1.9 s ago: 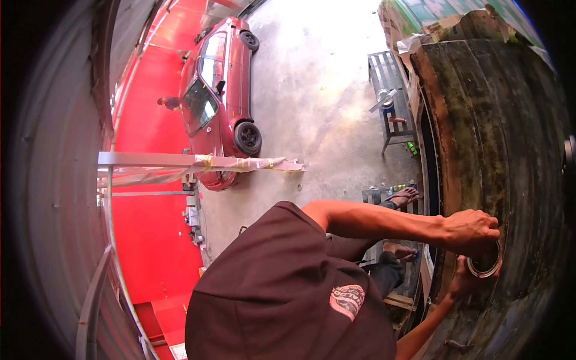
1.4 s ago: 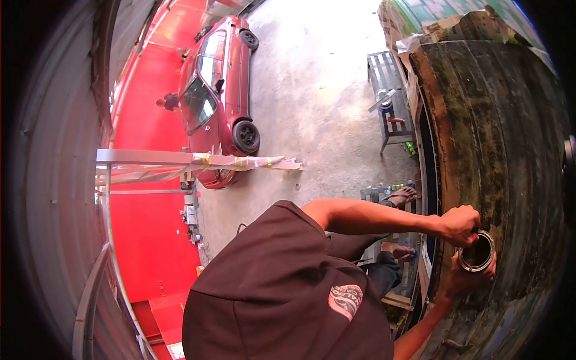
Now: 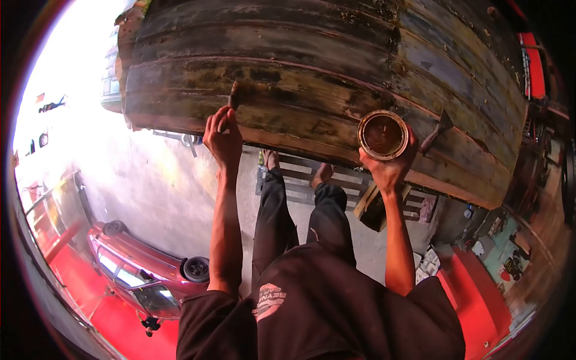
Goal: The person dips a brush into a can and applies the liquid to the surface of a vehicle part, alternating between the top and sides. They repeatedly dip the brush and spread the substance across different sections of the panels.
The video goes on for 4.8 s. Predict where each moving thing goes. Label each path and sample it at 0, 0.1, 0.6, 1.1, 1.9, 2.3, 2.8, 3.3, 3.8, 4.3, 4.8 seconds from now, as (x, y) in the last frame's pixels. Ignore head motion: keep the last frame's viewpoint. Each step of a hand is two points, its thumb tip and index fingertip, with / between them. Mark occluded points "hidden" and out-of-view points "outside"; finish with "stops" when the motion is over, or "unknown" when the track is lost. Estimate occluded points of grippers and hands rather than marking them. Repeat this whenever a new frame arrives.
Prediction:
open tin can with colorful label: (383, 136) (390, 138) (411, 128) (377, 109) (330, 84) (340, 68) (335, 72) (330, 76) (323, 81) (334, 76) (333, 74)
wooden-handled paintbrush: (232, 99) (239, 97) (365, 125) (217, 116) (156, 110) hidden hidden hidden hidden hidden (169, 115)
left hand: (233, 111)/(230, 107) (241, 110)/(239, 107) (357, 134)/(358, 128) (229, 125)/(224, 124) (160, 111)/(159, 111) (173, 120)/(171, 116) (145, 94)/(145, 89) (202, 94)/(200, 86) (172, 49)/(173, 45) (172, 112)/(174, 112) (170, 129)/(167, 122)
right hand: (364, 147)/(403, 124) (369, 149)/(408, 129) (393, 135)/(426, 121) (360, 116)/(395, 97) (314, 84)/(344, 68) (326, 76)/(341, 70) (303, 81)/(324, 62) (308, 87)/(330, 68) (310, 82)/(336, 63) (315, 80)/(342, 70) (317, 76)/(355, 69)

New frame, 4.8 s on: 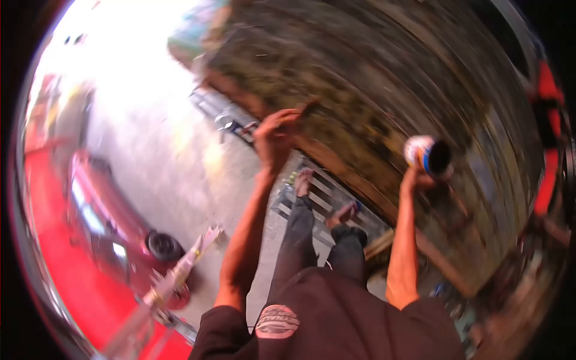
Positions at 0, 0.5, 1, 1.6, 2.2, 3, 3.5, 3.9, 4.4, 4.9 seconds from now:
open tin can with colorful label: (429, 156) (433, 223) (419, 262) (430, 271) (434, 266) (401, 234) (368, 222) (364, 213) (358, 210) (363, 225)
wooden-handled paintbrush: (304, 110) (359, 128) (439, 203) (448, 200) (384, 123) (294, 52) (250, 29) (319, 94) (231, 48) (323, 104)
left hand: (295, 123)/(296, 114) (356, 139)/(354, 134) (435, 208)/(436, 205) (444, 208)/(445, 205) (379, 121)/(378, 119) (292, 42)/(286, 45) (246, 34)/(247, 34) (304, 106)/(306, 98) (234, 58)/(233, 54) (317, 116)/(316, 111)
right hand: (418, 151)/(445, 161) (432, 232)/(441, 228) (408, 263)/(424, 262) (419, 270)/(436, 272) (422, 269)/(440, 271) (384, 240)/(416, 238) (348, 227)/(384, 223) (341, 221)/(378, 214) (337, 214)/(371, 209) (338, 234)/(367, 224)

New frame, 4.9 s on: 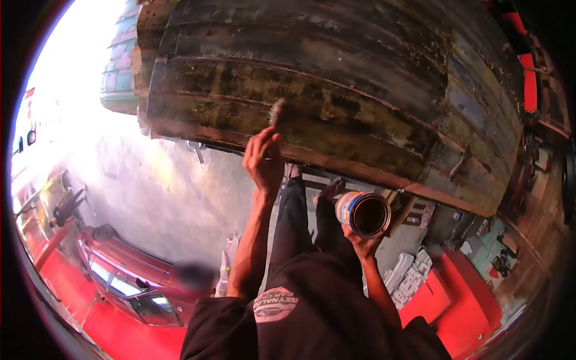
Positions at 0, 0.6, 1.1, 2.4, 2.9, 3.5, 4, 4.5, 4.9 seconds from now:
open tin can with colorful label: (364, 213) (392, 224) (421, 227) (429, 234) (433, 234) (424, 227) (394, 216) (370, 213) (362, 213)
wooden-handled paintbrush: (275, 117) (393, 144) (357, 123) (433, 159) (430, 150) (435, 144) (236, 104) (137, 108) (194, 114)
left hand: (274, 134)/(271, 130) (392, 156)/(393, 151) (362, 134)/(361, 130) (428, 169)/(430, 165) (426, 144)/(425, 143) (431, 139)/(431, 137) (225, 105)/(223, 104) (135, 112)/(135, 110) (188, 128)/(187, 122)
right hand: (343, 232)/(368, 209) (383, 236)/(398, 217) (406, 236)/(429, 222) (418, 239)/(438, 230) (423, 238)/(442, 230) (411, 233)/(437, 221) (380, 226)/(407, 212) (356, 224)/(380, 207) (346, 225)/(372, 207)

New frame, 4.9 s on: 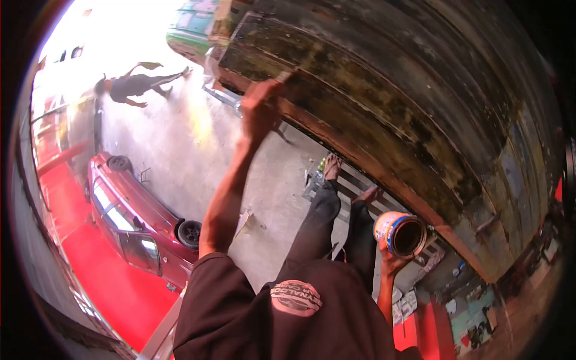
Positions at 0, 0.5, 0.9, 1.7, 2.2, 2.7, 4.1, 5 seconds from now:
open tin can with colorful label: (400, 234) (405, 241) (415, 255) (434, 274) (437, 277) (439, 275) (439, 266) (409, 242)
wooden-handled paintbrush: (285, 78) (347, 116) (386, 139) (457, 210) (468, 224) (459, 219) (429, 212) (282, 107)
left hand: (273, 90)/(276, 83) (351, 129)/(352, 127) (385, 150)/(386, 148) (454, 216)/(456, 216) (461, 229)/(466, 230) (455, 219)/(459, 218) (413, 220)/(416, 216) (264, 116)/(264, 112)
right hand: (382, 240)/(411, 232) (385, 247)/(414, 238) (400, 262)/(424, 251) (423, 272)/(442, 275) (428, 274)/(444, 278) (432, 273)/(446, 276) (428, 266)/(449, 266) (393, 247)/(416, 239)

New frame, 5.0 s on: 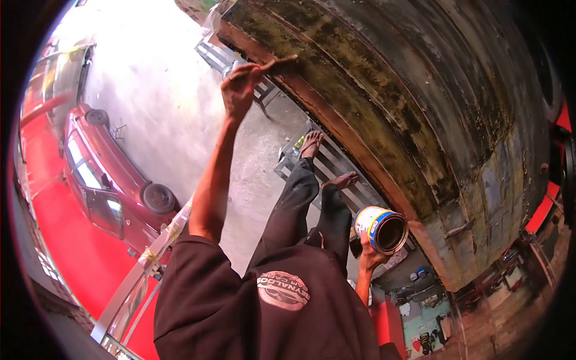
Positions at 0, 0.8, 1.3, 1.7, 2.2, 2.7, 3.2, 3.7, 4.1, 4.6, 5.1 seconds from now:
open tin can with colorful label: (382, 229) (366, 215) (372, 226) (391, 236) (410, 246) (419, 252) (436, 250) (449, 245) (441, 250) stops
wooden-handled paintbrush: (277, 65) (304, 96) (314, 68) (415, 183) (428, 258) (425, 255) (433, 247) (481, 186) (475, 164) (478, 189) (489, 181)
left hand: (257, 71)/(258, 67) (283, 107)/(283, 103) (310, 87)/(315, 84) (403, 177)/(405, 172) (422, 257)/(430, 254) (423, 258)/(422, 253) (441, 235)/(430, 236) (490, 173)/(480, 173) (480, 162)/(476, 155) (488, 179)/(481, 177) (489, 185)/(483, 178)
right hand: (365, 232)/(389, 228) (351, 216)/(381, 209) (356, 229)/(387, 225) (373, 235)/(404, 233) (394, 245)/(424, 246) (405, 252)/(436, 255) (426, 247)/(448, 254) (438, 243)/(457, 248) (429, 250)/(449, 253) (421, 247)/(443, 248) (428, 250)/(445, 250)

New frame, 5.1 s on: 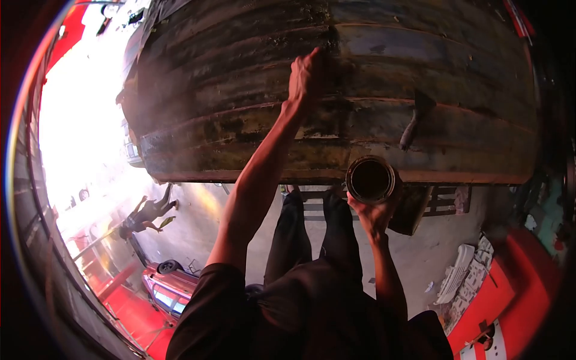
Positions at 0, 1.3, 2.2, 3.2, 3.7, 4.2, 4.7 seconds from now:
open tin can with colorful label: (371, 180) (326, 147) (176, 178) (180, 184) (205, 141) (238, 174) (263, 190)
wooden-handled paintbrush: (324, 56) (187, 113) (168, 189) (154, 203) (139, 159) (175, 111) (196, 97)
left hand: (327, 58)/(319, 64) (172, 115)/(173, 113) (169, 193)/(169, 193) (147, 202)/(155, 202) (128, 169)/(135, 169) (161, 111)/(166, 111) (199, 97)/(198, 102)
right hand: (351, 195)/(386, 171) (309, 164)/(325, 146) (185, 188)/(165, 164) (189, 192)/(168, 171) (205, 160)/(205, 128) (226, 190)/(241, 165) (246, 201)/(276, 180)

